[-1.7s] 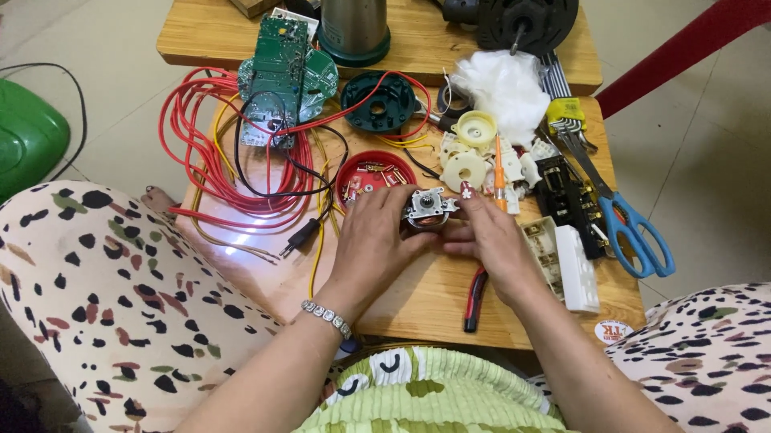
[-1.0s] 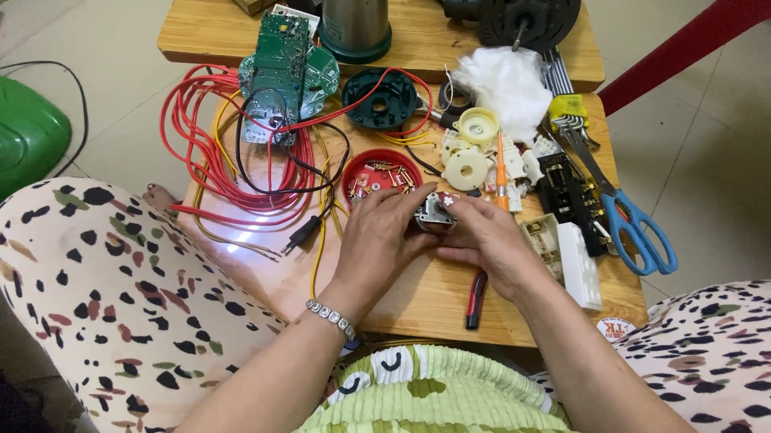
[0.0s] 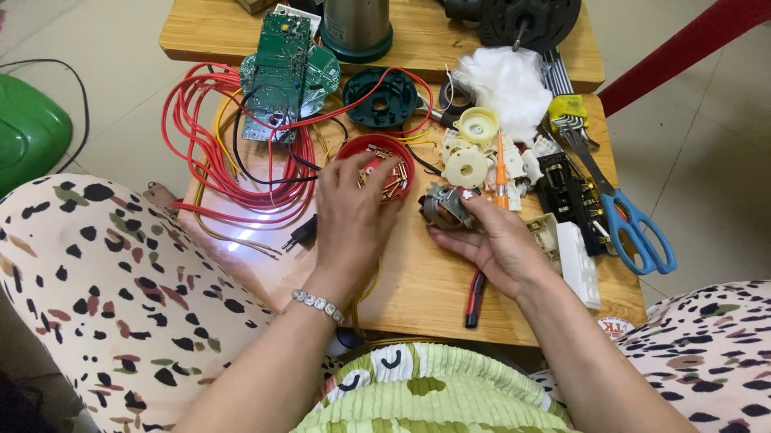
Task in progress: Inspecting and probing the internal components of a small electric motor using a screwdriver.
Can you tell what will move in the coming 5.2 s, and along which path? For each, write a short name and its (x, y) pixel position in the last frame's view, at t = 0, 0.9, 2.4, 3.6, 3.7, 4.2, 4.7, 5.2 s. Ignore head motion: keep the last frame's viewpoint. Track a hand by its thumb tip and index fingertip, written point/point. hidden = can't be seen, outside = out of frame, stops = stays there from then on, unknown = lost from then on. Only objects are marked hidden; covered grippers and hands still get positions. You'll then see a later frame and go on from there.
small metal electric motor: (447, 208) (432, 195) (429, 203) (428, 204) (427, 204) (416, 203) stops
orange screwdriver: (501, 176) (501, 176) (504, 172) (495, 169) (485, 174) (466, 190) (479, 249) (468, 253)
left hand: (398, 206)/(399, 160) (457, 229)/(412, 177) (443, 240)/(422, 164) (454, 231)/(416, 180) (452, 233)/(414, 179) (444, 235)/(404, 172) (442, 231)/(398, 167) (443, 231)/(405, 162)
right hand: (464, 195)/(451, 199) (454, 206)/(441, 176) (480, 211)/(505, 190) (485, 197)/(473, 174) (472, 209)/(462, 187) (460, 215)/(454, 213) (484, 271)/(474, 267) (469, 274)/(465, 264)

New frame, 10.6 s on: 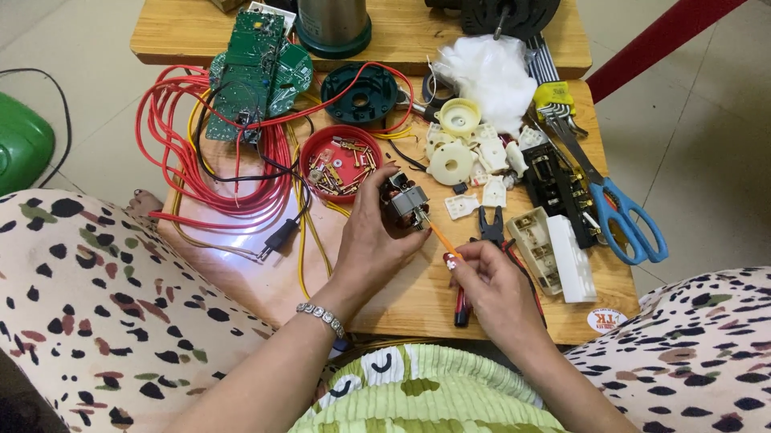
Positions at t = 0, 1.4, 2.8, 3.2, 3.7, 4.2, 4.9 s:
small metal electric motor: (406, 201) (408, 203) (406, 201) (407, 198) (431, 226) (421, 221) (413, 219)
orange screwdriver: (452, 249) (452, 248) (452, 247) (471, 250) (485, 237) (473, 232) (469, 230)
left hand: (428, 236)/(396, 166) (429, 236)/(399, 166) (425, 233)/(395, 169) (438, 228)/(394, 162) (453, 263)/(443, 174) (443, 251)/(428, 179) (433, 246)/(423, 193)
right hand: (453, 266)/(452, 259) (458, 253)/(444, 278) (459, 251)/(440, 275) (463, 240)/(439, 240) (478, 235)/(457, 221) (467, 237)/(456, 203) (471, 245)/(467, 229)

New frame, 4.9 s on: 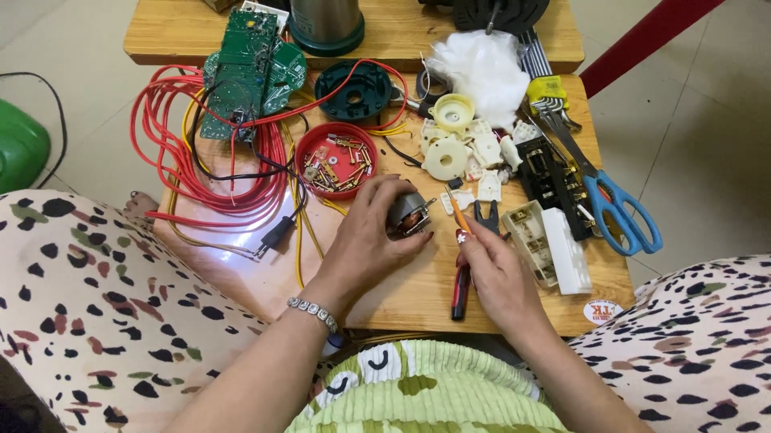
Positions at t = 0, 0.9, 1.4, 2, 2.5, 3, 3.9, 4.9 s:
orange screwdriver: (464, 225) (466, 232) (462, 242) (454, 240) (453, 240) (457, 242) (454, 244) (451, 246)
left hand: (428, 241)/(417, 189) (442, 248)/(427, 187) (436, 248)/(418, 200) (432, 234)/(412, 180) (433, 231)/(412, 179) (433, 231)/(413, 180) (431, 230)/(414, 182) (429, 238)/(418, 187)
right hand: (465, 240)/(462, 224) (452, 240)/(448, 235) (441, 248)/(444, 229) (461, 262)/(452, 234) (461, 255)/(450, 229) (459, 255)/(449, 228) (451, 261)/(450, 241) (452, 258)/(446, 252)

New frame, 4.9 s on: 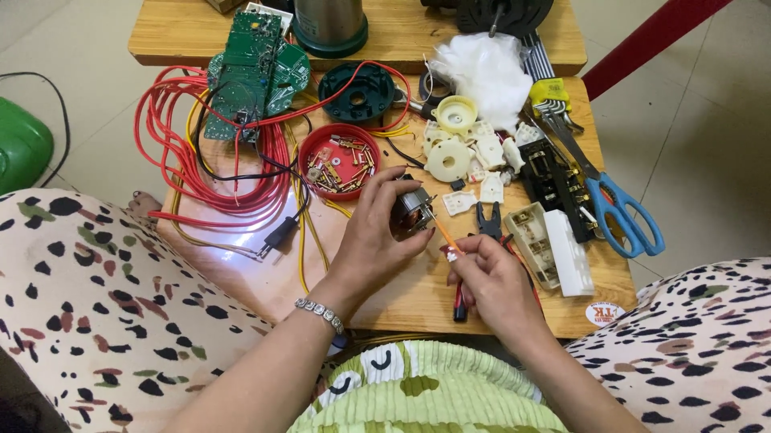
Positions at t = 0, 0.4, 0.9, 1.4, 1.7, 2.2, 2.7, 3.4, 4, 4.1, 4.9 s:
orange screwdriver: (454, 247) (454, 246) (452, 247) (452, 247) (451, 246) (451, 246) (454, 248) (453, 247) (482, 239) (482, 236) (462, 223)
left hand: (433, 238)/(421, 187) (430, 235)/(414, 171) (427, 237)/(415, 169) (428, 237)/(416, 171) (426, 237)/(416, 169) (428, 238)/(420, 172) (429, 239)/(421, 175) (429, 241)/(423, 175) (431, 247)/(418, 181) (432, 246)/(417, 184) (412, 185)/(402, 168)
right hand: (455, 259)/(450, 252) (449, 261)/(452, 249) (444, 259)/(446, 249) (445, 264)/(447, 251) (458, 245)/(439, 251) (453, 250)/(439, 259) (444, 259)/(441, 249) (458, 247)/(439, 256) (464, 241)/(463, 240) (461, 235)/(465, 233) (430, 221)/(441, 213)

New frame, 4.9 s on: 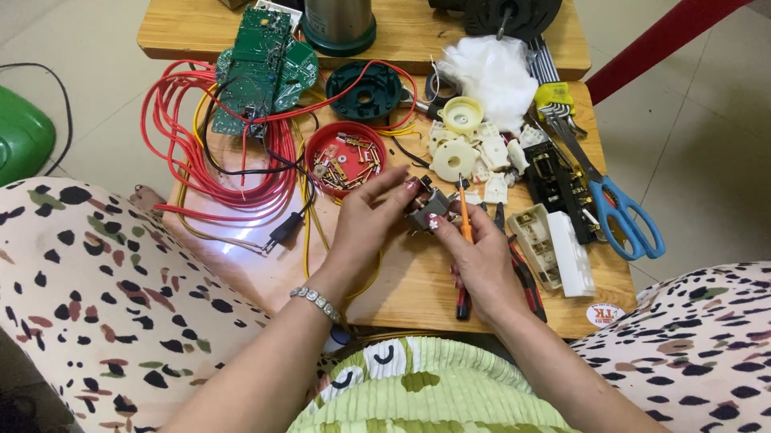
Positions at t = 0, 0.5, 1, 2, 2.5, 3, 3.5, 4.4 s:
small metal electric motor: (426, 206) (423, 205) (437, 198) (407, 202) stops
orange screwdriver: (466, 224) (458, 225) (462, 244) (464, 246) (464, 236) (459, 243) (455, 246) (449, 244)
left hand: (418, 184)/(408, 167) (403, 180)/(408, 167) (460, 256)/(427, 157) (443, 232)/(403, 170) (437, 228)/(397, 170) (438, 229)/(401, 170) stops
right hand: (434, 221)/(445, 213) (421, 224)/(435, 215) (450, 210)/(447, 227) (457, 206)/(437, 219) (460, 254)/(457, 225) (459, 258)/(450, 234) (455, 258)/(447, 234) (457, 253)/(443, 239)

